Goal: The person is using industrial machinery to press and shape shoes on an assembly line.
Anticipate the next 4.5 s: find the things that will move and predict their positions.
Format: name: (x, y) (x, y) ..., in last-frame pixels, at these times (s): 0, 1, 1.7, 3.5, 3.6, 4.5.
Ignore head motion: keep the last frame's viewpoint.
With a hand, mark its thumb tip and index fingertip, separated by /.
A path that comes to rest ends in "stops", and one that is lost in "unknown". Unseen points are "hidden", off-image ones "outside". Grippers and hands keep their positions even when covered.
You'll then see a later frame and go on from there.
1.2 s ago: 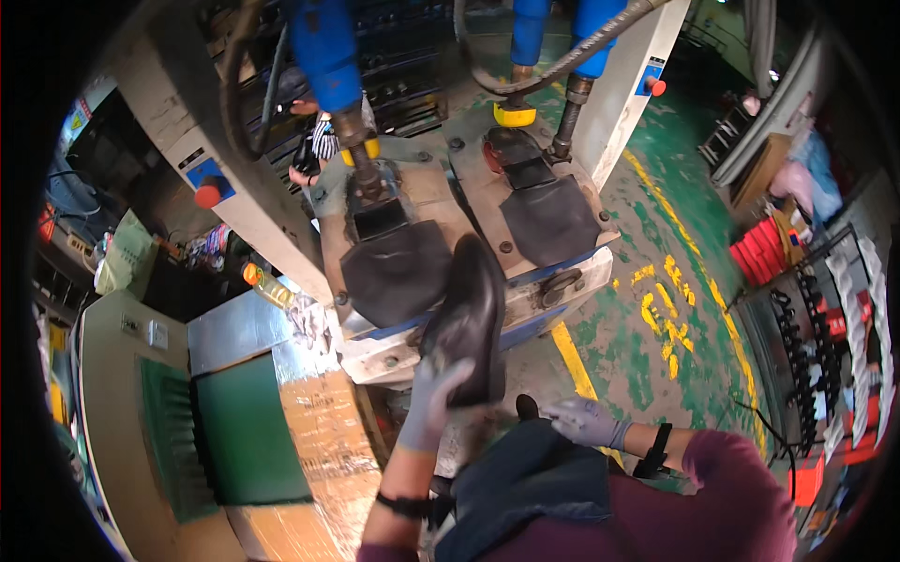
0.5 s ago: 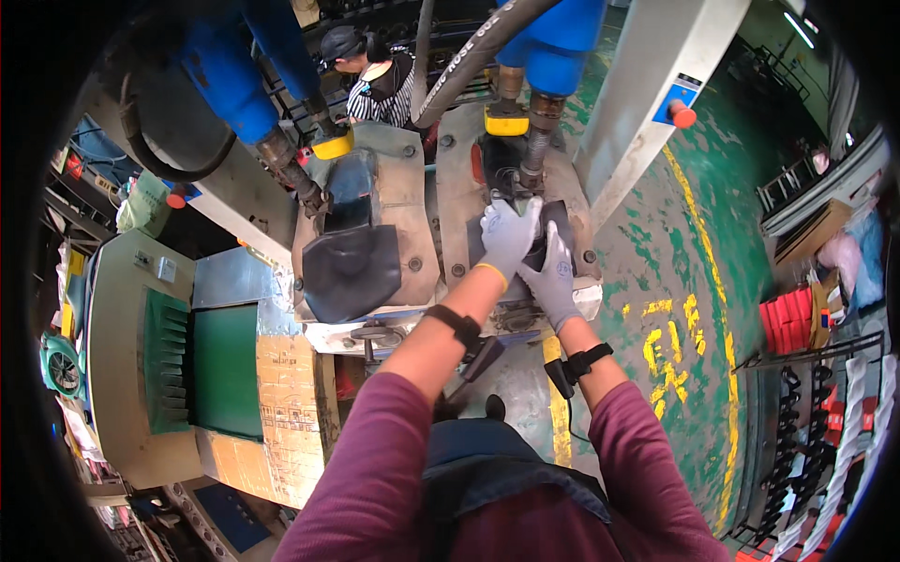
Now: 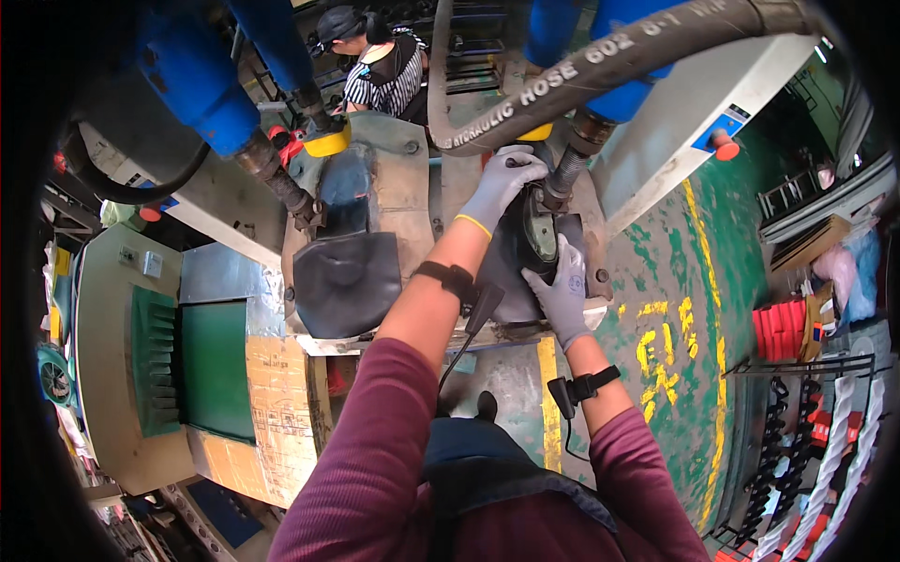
black leather shoe: (534, 221) (525, 202) (528, 208) (510, 198) (510, 198) hidden
left hand: (542, 170)/(542, 164) (507, 161)/(510, 148) (414, 387)/(419, 375) (295, 460)/(299, 453) (279, 462)/(282, 454) (172, 370)/(174, 363)
right hand: (525, 274)/(562, 237) (523, 254)/(557, 219) (522, 251)/(559, 220) (342, 435)/(340, 426) (321, 430)/(319, 419) (279, 419)/(273, 395)

